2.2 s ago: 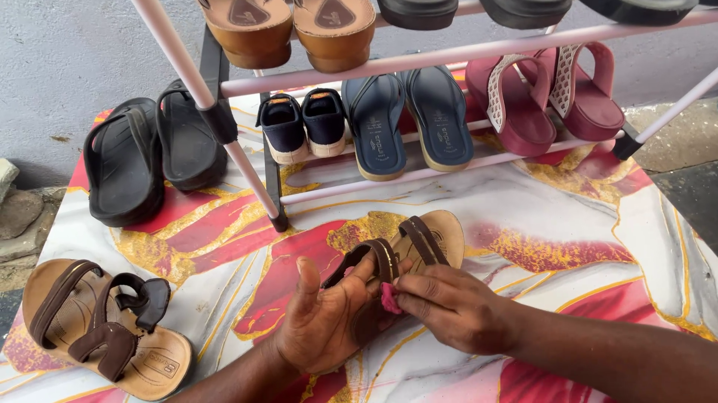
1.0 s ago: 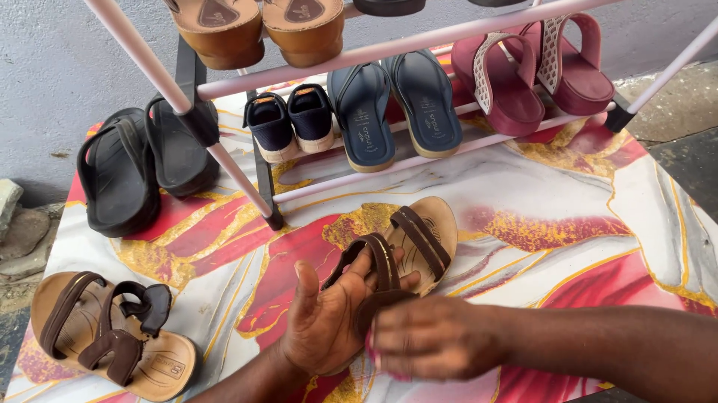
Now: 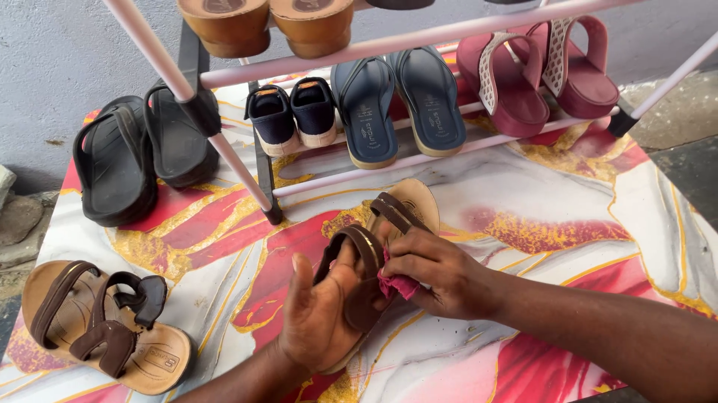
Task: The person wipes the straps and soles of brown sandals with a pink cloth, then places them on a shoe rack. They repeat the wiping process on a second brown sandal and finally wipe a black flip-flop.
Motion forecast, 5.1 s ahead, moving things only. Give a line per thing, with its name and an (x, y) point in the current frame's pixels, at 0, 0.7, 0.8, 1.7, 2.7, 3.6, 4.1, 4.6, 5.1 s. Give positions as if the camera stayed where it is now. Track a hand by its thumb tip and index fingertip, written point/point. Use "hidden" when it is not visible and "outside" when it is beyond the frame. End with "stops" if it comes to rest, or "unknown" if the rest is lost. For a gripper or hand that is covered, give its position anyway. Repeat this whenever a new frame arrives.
brown strapped sandal: (368, 266) (386, 290) (383, 282) (385, 294) (393, 290) (394, 288) (375, 277) (377, 279) (384, 275)
pink cloth: (397, 282) (395, 282) (389, 319) (424, 250) (419, 233) (431, 206) (456, 274) (435, 225) (437, 214)
left hand: (290, 254)/(381, 220) (299, 279)/(421, 249) (290, 254)/(405, 241) (304, 248)/(407, 244) (378, 285)/(404, 264) (392, 287)/(399, 268) (368, 277)/(381, 253) (389, 310)/(400, 261) (388, 303)/(398, 254)
right hand: (397, 289)/(385, 272) (410, 293)/(393, 281) (405, 325)/(384, 318) (429, 255)/(411, 247) (426, 237)/(408, 229) (427, 221)/(413, 203) (456, 290)/(443, 288) (433, 237)/(401, 204) (426, 223)/(436, 203)

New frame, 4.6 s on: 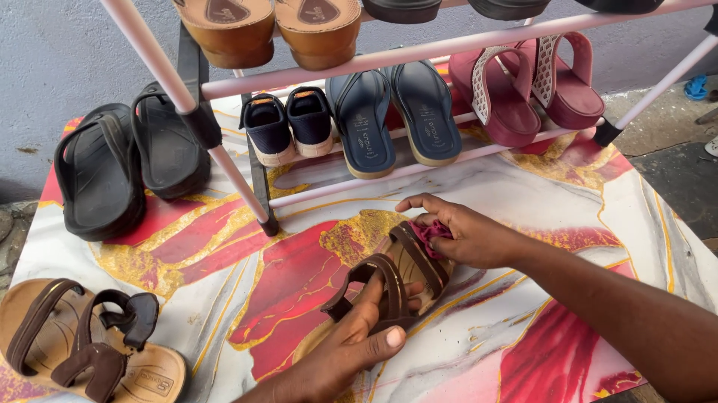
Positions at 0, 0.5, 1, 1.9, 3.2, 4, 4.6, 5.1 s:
pink cloth: (433, 234) (436, 223) (452, 301) (435, 266) (460, 259) (437, 220) (414, 298) (414, 294)
left hand: (396, 328)/(400, 272) (394, 320)/(398, 265) (374, 298)/(399, 272) (359, 291)/(390, 265) (344, 279)/(383, 256) (354, 289)/(388, 262) (353, 301)/(388, 263) (361, 305)/(388, 267)
right hand: (432, 246)/(399, 213) (425, 232)/(435, 212) (464, 306)/(454, 307) (441, 269)/(417, 268) (467, 266)/(444, 261) (437, 227)/(424, 214) (409, 296)/(398, 285) (410, 304)/(411, 276)

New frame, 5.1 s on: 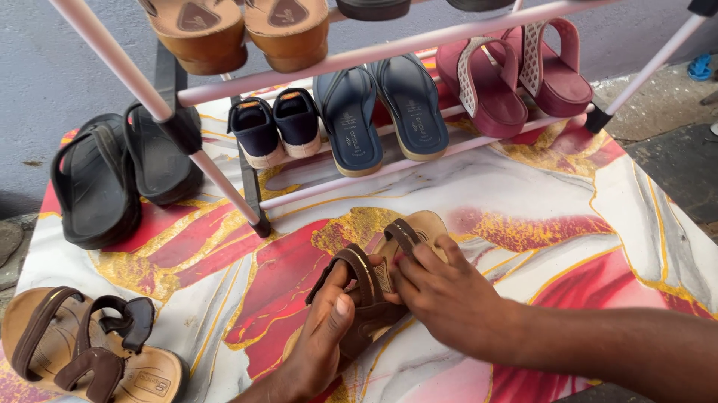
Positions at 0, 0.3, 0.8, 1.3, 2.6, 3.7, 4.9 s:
brown strapped sandal: (370, 289) (364, 289) (354, 281) (364, 316) (393, 258) (374, 272) (385, 283)
pink cloth: (401, 287) (400, 285) (383, 312) (388, 273) (419, 266) (424, 239) hidden
left hand: (345, 298)/(377, 262) (323, 286)/(379, 257) (276, 277)/(376, 240) (320, 318)/(419, 286) (370, 319)/(334, 259) (387, 331)/(323, 224) (386, 333)/(350, 257)
right hand: (399, 298)/(400, 270) (417, 292)/(395, 267) (398, 321)/(378, 311) (401, 272)/(397, 260) (422, 267)/(437, 266) (433, 247)/(423, 236) (421, 263)/(421, 258)

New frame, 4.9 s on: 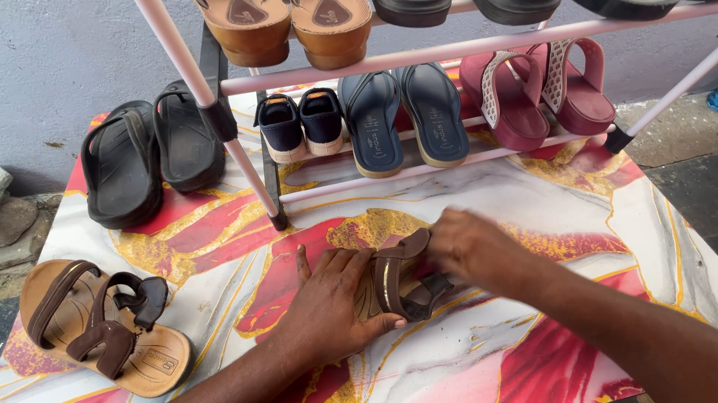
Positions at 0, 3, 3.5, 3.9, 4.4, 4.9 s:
brown strapped sandal: (402, 280) hidden outside stops
brown strapped sandal: (105, 327) (105, 327) (105, 327) (105, 327) (142, 347) (270, 297)
left hand: (401, 328)/(367, 253) outside (406, 237)/(392, 151) (237, 344)/(146, 278) (213, 369)/(153, 338) (274, 327)/(271, 325)
right hand: (436, 263)/(437, 258) outside (401, 248)/(393, 171) (236, 346)/(225, 282) (204, 376)/(192, 321) (357, 338)/(329, 331)

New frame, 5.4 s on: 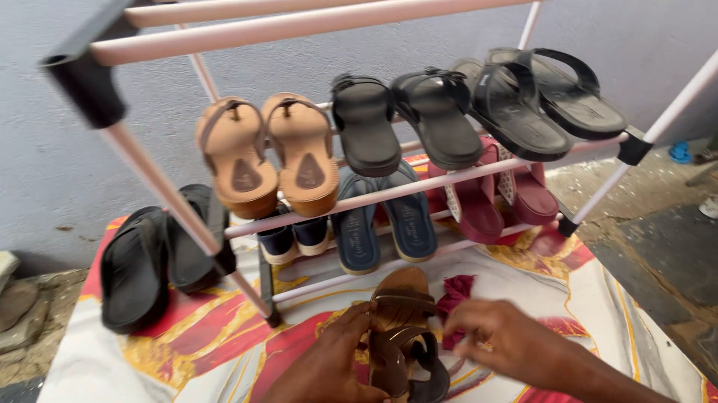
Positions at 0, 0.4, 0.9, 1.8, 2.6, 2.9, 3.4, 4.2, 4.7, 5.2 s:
brown strapped sandal: (402, 338) (414, 333) (419, 333) (422, 373) (423, 362) (410, 360) (413, 338) (419, 301) stops
pink cloth: (454, 300) (465, 326) (484, 308) (464, 318) (464, 306) (478, 320) (501, 277) (476, 276) (451, 276) (455, 271)
left hand: (380, 398)/(373, 317) (374, 390)/(381, 318) (407, 400)/(392, 313) (391, 356)/(406, 343) (406, 368)/(412, 338) (389, 339)/(405, 326) (393, 350)/(398, 317) (395, 351)/(398, 322) (393, 359)/(395, 342) (397, 361)/(395, 338)
right hand: (459, 352)/(451, 331) (484, 354)/(476, 321) (485, 310)/(481, 285) (471, 327)/(454, 309) (472, 318)/(455, 297) (486, 327)/(460, 311) (494, 282)/(496, 270) (455, 285)/(471, 264) (451, 286)/(450, 276) (454, 284)/(455, 270)

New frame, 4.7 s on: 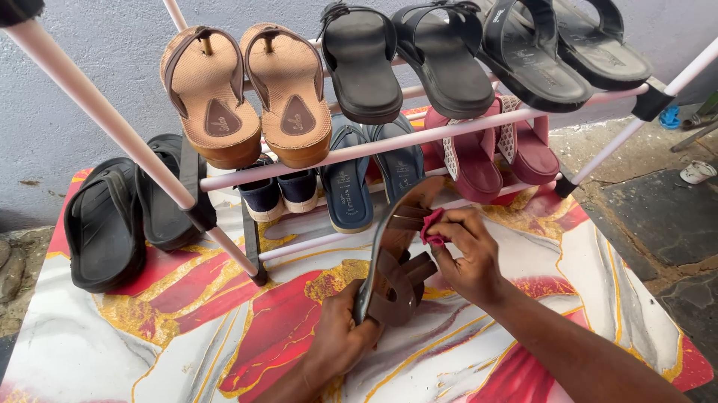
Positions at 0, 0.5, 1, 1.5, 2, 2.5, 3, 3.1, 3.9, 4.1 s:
brown strapped sandal: (395, 257) (397, 254) (391, 254) (397, 249) (406, 258) (407, 264) (409, 270) stops
pink cloth: (433, 228) (437, 223) (440, 222) (442, 219) (455, 224) (469, 212) (429, 225) (432, 224) (391, 267) (443, 223)
right hand: (432, 239)/(432, 228) (436, 237)/(436, 222) (438, 232)/(439, 218) (439, 226)/(440, 212) (449, 222)/(447, 214) (465, 216)/(462, 204) (439, 243)/(430, 225) (433, 249)/(426, 233) (407, 280)/(395, 262) (445, 224)/(440, 206)

